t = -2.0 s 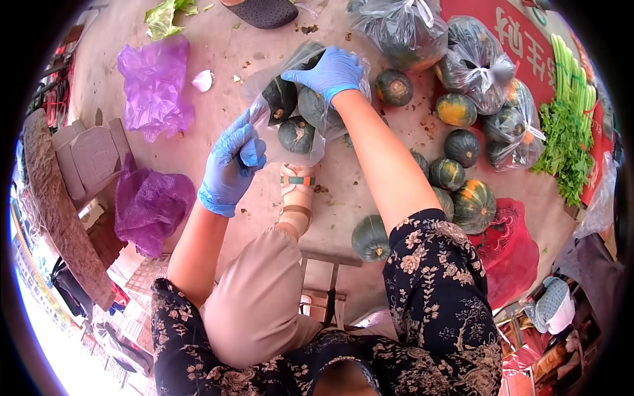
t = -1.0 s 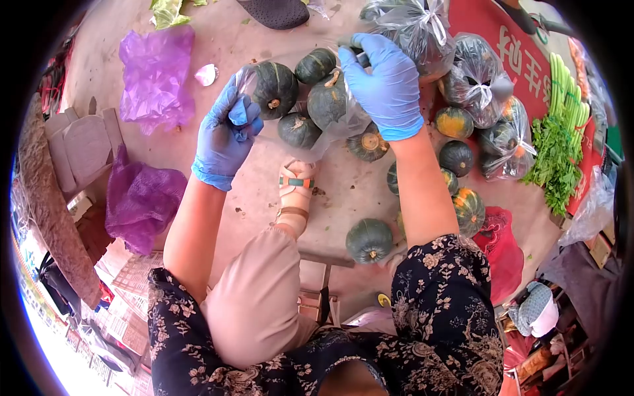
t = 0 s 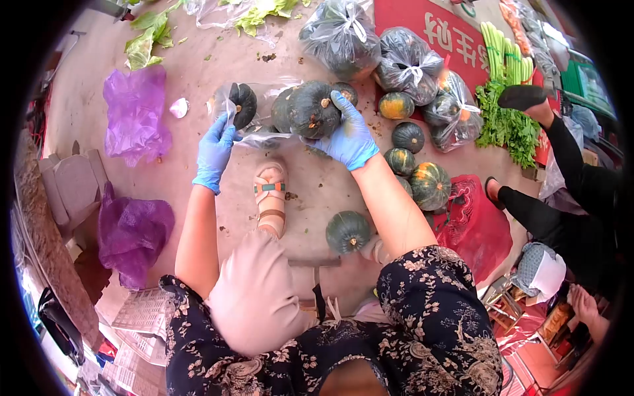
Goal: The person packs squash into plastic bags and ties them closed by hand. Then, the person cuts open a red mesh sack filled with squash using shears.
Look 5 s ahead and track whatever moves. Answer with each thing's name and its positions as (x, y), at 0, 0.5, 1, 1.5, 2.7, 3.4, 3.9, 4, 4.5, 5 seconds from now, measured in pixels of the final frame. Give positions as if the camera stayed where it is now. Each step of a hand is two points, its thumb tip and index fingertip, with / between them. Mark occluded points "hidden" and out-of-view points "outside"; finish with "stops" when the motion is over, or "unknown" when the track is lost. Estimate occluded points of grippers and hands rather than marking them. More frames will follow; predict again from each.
clear plastic bag of squash: (266, 114) (289, 135) (289, 135) (289, 135) (289, 135) (289, 135) (268, 110) (267, 110) (288, 111) (290, 111)
dark green squash: (313, 109) (546, 275) (531, 292) (515, 270) (519, 237) (458, 181) (261, 98) (260, 99) (276, 83) (276, 83)
dark green squash with pale stem: (364, 164) (364, 164) (364, 164) (364, 164) (364, 164) (364, 164) (364, 164) (364, 164) (362, 163) (342, 147)
left hand: (231, 127)/(229, 113) (195, 130)/(192, 119) (504, 346)/(520, 295) (516, 272)/(511, 242) (454, 257)/(449, 245) (249, 125)/(219, 90) (216, 96)/(221, 95) (217, 93)/(226, 91) (254, 108)/(265, 110) (263, 103)/(275, 102)
right hand: (336, 93)/(316, 91) (563, 286)/(567, 250) (538, 296)/(544, 271) (527, 270)/(523, 248) (541, 242)/(537, 215) (493, 180)/(471, 156) (255, 93)/(276, 85) (260, 100)/(278, 87) (354, 176)/(364, 143) (369, 140)/(343, 126)

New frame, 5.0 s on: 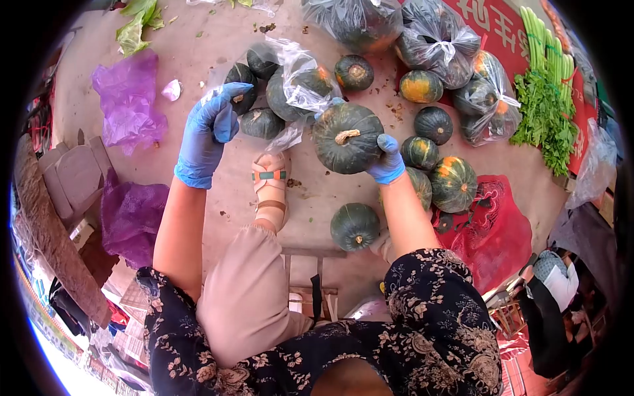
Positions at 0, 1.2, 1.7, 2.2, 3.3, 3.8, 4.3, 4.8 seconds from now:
clear plastic bag of squash: (279, 94) (251, 93) (271, 83) (254, 84) (244, 77) (249, 80) (244, 83) (249, 86)
dark green squash: (263, 59) (253, 70) hidden hidden hidden hidden hidden hidden
dark green squash with pale stem: (348, 138) (247, 101) hidden hidden hidden hidden hidden hidden
left hand: (225, 96)/(246, 90) (217, 115)/(233, 91) (271, 115)/(270, 107) (228, 80)/(227, 76) (225, 70)/(234, 71) (227, 66)/(229, 66) (237, 72)/(240, 71) (251, 74)/(249, 68)
right hand: (378, 136)/(346, 114) (281, 99)/(262, 96) (240, 133)/(241, 128) (284, 59)/(283, 62) (253, 88)/(255, 80) (259, 77)/(257, 78) (253, 63)/(252, 61) (252, 60)/(253, 62)

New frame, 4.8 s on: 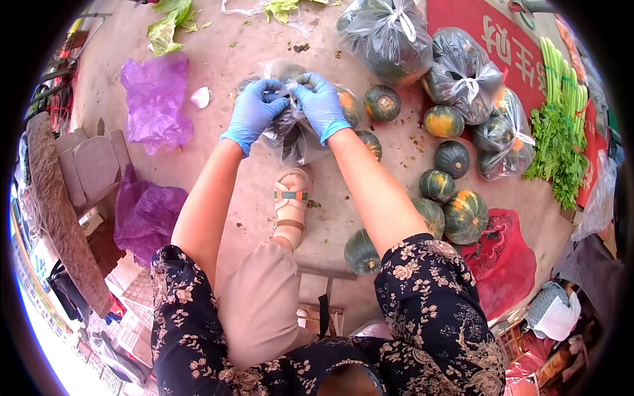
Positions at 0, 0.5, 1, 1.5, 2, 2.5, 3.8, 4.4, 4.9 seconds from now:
clear plastic bag of squash: (292, 114) (290, 113) (283, 112) (290, 101) (290, 98) (291, 106) (265, 78) (267, 90) (267, 90)
small striped green squash: (437, 185) (437, 185) (437, 185) (437, 185) (437, 185) (437, 185) (437, 185) (437, 185) (424, 177)
left hand: (288, 98)/(286, 91) (268, 70)/(268, 82) (248, 84)/(237, 99) (282, 119)/(290, 92) (282, 109)/(288, 107) (257, 97)/(261, 106) (215, 93)/(221, 95) (371, 169)/(377, 146) (398, 211)/(396, 203)
right hand: (290, 84)/(291, 85) (310, 81)/(304, 78) (297, 111)/(309, 119) (289, 108)/(281, 117) (299, 102)/(292, 106) (315, 98)/(313, 113) (239, 145)/(243, 112) (406, 151)/(408, 141) (465, 188)/(457, 185)

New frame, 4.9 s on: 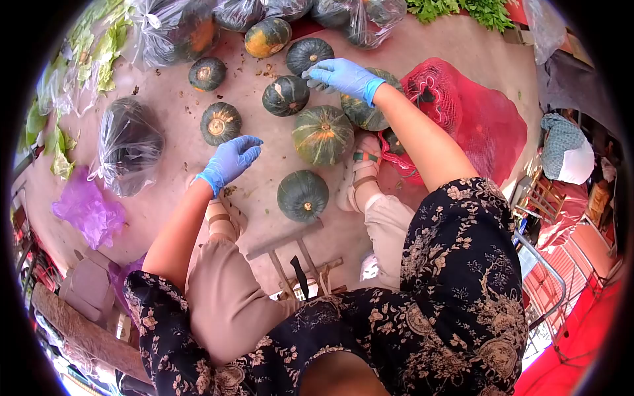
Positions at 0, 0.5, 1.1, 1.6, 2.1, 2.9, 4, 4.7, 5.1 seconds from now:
small striped green squash: (286, 96) (257, 79) stops
thin clear plastic bag: hidden hidden hidden (447, 284) (444, 291) (452, 315) (492, 322) outside (327, 391)
stack of flat plastic bags: hidden hidden (486, 297) (454, 298) (452, 316) (451, 342) (434, 313) hidden hidden
left hand: (258, 150)/(258, 143) (316, 140)/(303, 122) (453, 189)/(455, 166) (470, 311)/(470, 307) (452, 303)/(449, 300) (443, 316)/(458, 304) (490, 341)/(500, 333) outside (241, 370)/(236, 352)
right hand: (311, 74)/(310, 78) (370, 115)/(360, 115) (465, 172)/(456, 164) (441, 283)/(449, 282) (445, 294)/(444, 293) (458, 330)/(462, 331) (429, 295)/(444, 286) (371, 393)/(377, 365) outside

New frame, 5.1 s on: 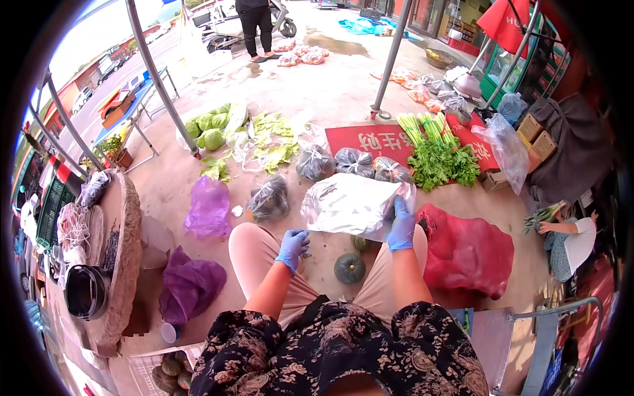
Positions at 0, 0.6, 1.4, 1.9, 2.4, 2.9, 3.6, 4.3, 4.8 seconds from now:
thin clear plastic bag: (355, 206) (338, 236) (344, 247) (330, 223) (337, 248) (356, 250) (352, 240) (349, 252) (327, 231)
left hand: (305, 227)/(306, 229) (321, 216)/(325, 219) (310, 217)/(317, 218) (316, 208)/(317, 207) (323, 210)/(323, 208) (351, 238)/(349, 235) (332, 238)/(329, 236) (350, 242)/(348, 213) (278, 209)/(283, 214)
right hand: (396, 196)/(393, 192) (380, 230)/(381, 239) (374, 221)/(374, 221) (353, 228)/(366, 205) (342, 237)/(338, 242) (348, 227)/(347, 230) (375, 216)/(366, 217) (382, 208)/(353, 225) (378, 227)/(370, 229)

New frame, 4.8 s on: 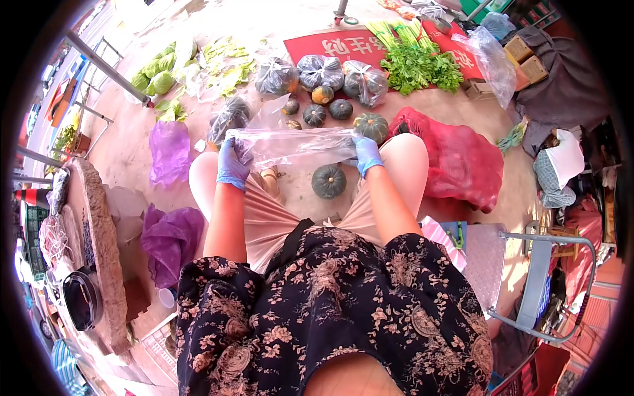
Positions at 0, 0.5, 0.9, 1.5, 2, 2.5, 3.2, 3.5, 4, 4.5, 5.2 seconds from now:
large green and yellow squash: (371, 129) (371, 129) (371, 129) (371, 129) (371, 129) (369, 128) (366, 115) (365, 116) (355, 107) (322, 121) (275, 145)
thin clear plastic bag: (294, 146) (284, 135) (280, 74) (268, 109) (288, 128) (297, 131) (307, 129) (321, 117) (332, 100) (278, 108) (268, 110)
left hand: (232, 132)/(238, 136) (225, 126)/(232, 116) (210, 72)/(218, 69) (224, 122)/(232, 121) (255, 133)/(259, 133) (270, 131)/(274, 133) (283, 123)/(286, 125) (328, 109)/(330, 113) (335, 94)/(338, 96) (257, 107)/(259, 106) (259, 126)/(261, 127)
right hand: (354, 133)/(345, 136) (333, 137)/(335, 136) (353, 46)/(348, 53) (313, 96)/(310, 103) (324, 101)/(324, 101) (377, 121)/(382, 128) (379, 109)/(372, 115) (373, 105)/(370, 108) (367, 93)/(360, 95) unknown

